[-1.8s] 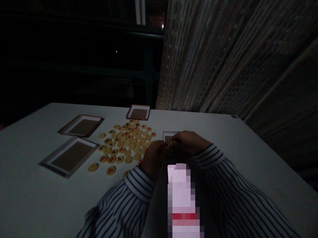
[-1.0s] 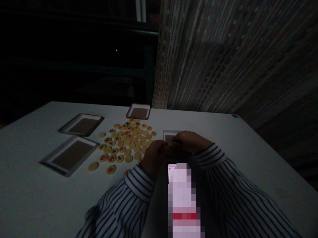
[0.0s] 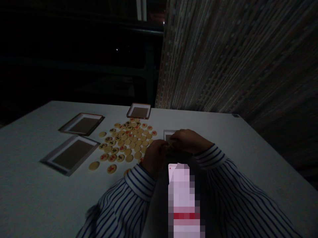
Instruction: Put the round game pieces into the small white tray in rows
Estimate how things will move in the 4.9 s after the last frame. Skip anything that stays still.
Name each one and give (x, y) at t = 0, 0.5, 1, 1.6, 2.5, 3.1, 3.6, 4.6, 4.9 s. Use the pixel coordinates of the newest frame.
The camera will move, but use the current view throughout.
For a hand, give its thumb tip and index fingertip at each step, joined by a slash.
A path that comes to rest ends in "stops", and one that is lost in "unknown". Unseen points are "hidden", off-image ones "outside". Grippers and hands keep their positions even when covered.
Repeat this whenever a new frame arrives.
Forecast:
left hand: (164, 147)/(168, 144) (165, 146)/(168, 143) (165, 147)/(168, 143) (163, 147)/(167, 142) (165, 148)/(168, 143) (144, 163)/(148, 158) (115, 154)/(116, 148) (122, 160)/(121, 153) (122, 160)/(121, 153)
right hand: (174, 144)/(172, 143) (168, 146)/(168, 144) (168, 146)/(169, 145) (178, 136)/(173, 134) (180, 148)/(177, 147) (182, 149)/(178, 146) (159, 149)/(156, 145) (138, 155)/(136, 152) (138, 154)/(137, 152)

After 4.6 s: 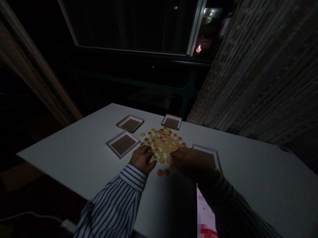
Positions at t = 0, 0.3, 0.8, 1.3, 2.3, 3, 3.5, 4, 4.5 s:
round wooden game piece with dark character: hidden hidden (155, 153) (161, 152) (196, 149) (198, 148) (200, 152) stops
left hand: (155, 161)/(155, 154) (155, 161)/(155, 154) (156, 156)/(156, 151) (162, 155)/(161, 148) (197, 153)/(196, 146) (199, 152)/(198, 145) (201, 155)/(200, 149) (202, 154)/(200, 149) (202, 152)/(201, 150)
right hand: (174, 159)/(171, 157) (174, 159)/(171, 157) (176, 159)/(173, 156) (183, 157)/(179, 153) (215, 153)/(208, 147) (219, 150)/(213, 144) (210, 153)/(204, 150) (207, 153)/(201, 152) (206, 153)/(202, 154)

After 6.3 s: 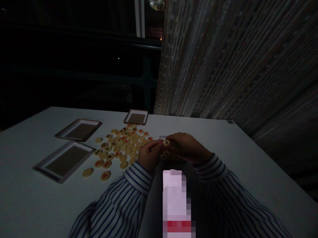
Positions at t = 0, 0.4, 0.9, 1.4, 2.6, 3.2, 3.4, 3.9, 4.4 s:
round wooden game piece with dark character: (166, 142) (174, 144) (176, 148) (176, 150) stops
right hand: (167, 146)/(165, 142) (175, 146)/(175, 144) (178, 150)/(177, 149) (180, 150)/(178, 150) (179, 151)/(176, 152) (179, 151)/(178, 151) (180, 151)/(178, 152) (179, 152)/(177, 152) (180, 144)/(179, 146)

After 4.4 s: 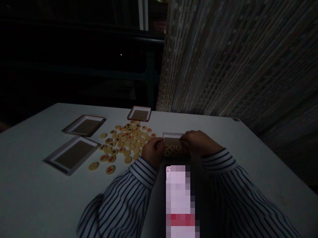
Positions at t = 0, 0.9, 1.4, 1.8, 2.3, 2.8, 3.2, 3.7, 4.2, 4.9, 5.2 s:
round wooden game piece with dark character: hidden hidden hidden hidden hidden hidden hidden hidden (113, 148) (114, 145) (122, 145)
left hand: (163, 142)/(165, 141) (164, 143)/(165, 141) (164, 142)/(164, 139) (156, 150)/(156, 143) (118, 146)/(119, 144) (117, 152)/(115, 146) (118, 154)/(116, 148) (118, 155)/(117, 148) (115, 150)/(114, 143) (116, 148)/(113, 141) (125, 150)/(123, 141)
right hand: (184, 141)/(182, 142) (182, 138)/(178, 136) (184, 147)/(181, 137) (184, 149)/(182, 140) (173, 149)/(170, 147) (142, 147)/(142, 145) (136, 149)/(136, 148) (136, 149)/(135, 149) (137, 149)/(136, 148) (148, 146)/(146, 144) (158, 145)/(155, 142)

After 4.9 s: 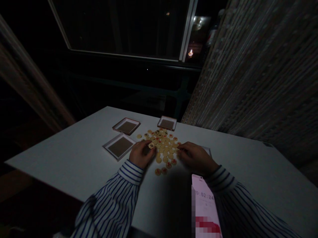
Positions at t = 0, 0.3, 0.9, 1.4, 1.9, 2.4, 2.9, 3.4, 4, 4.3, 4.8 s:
round wooden game piece with dark character: (152, 145) (159, 147) (179, 152) (187, 152) (189, 149) (189, 152) (190, 153) (190, 153) (195, 154) (201, 158) (204, 159)
left hand: (153, 148)/(151, 142) (162, 151)/(160, 144) (182, 156)/(180, 148) (189, 155)/(188, 147) (191, 151)/(189, 145) (191, 155)/(190, 148) (192, 156)/(191, 150) (192, 156)/(192, 151) (197, 159)/(195, 151) (201, 163)/(201, 156) (204, 163)/(205, 158)
right hand: (180, 152)/(177, 149) (189, 152)/(185, 150) (201, 155)/(197, 153) (209, 156)/(205, 154) (214, 160)/(211, 157) (214, 162)/(211, 160) (214, 163)/(210, 161) (214, 162)/(211, 159) (210, 162)/(206, 158) stops

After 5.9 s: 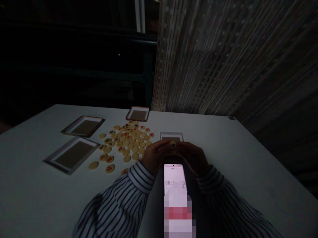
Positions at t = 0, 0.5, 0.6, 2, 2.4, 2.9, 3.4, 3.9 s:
round wooden game piece with dark character: (172, 144) (173, 145) (174, 146) (173, 147) (180, 140) (181, 141) (180, 144) (180, 144)
left hand: (173, 145)/(173, 142) (173, 146)/(172, 146) (172, 146)/(172, 146) (172, 147)/(173, 145) (161, 141)/(161, 139) (160, 143)/(161, 140) (160, 144)/(162, 142) (161, 144)/(163, 143)
right hand: (178, 150)/(174, 145) (178, 150)/(176, 145) (178, 150)/(176, 145) (173, 153)/(170, 147) (181, 144)/(179, 137) (183, 143)/(181, 141) (184, 147)/(181, 144) (184, 148)/(181, 144)

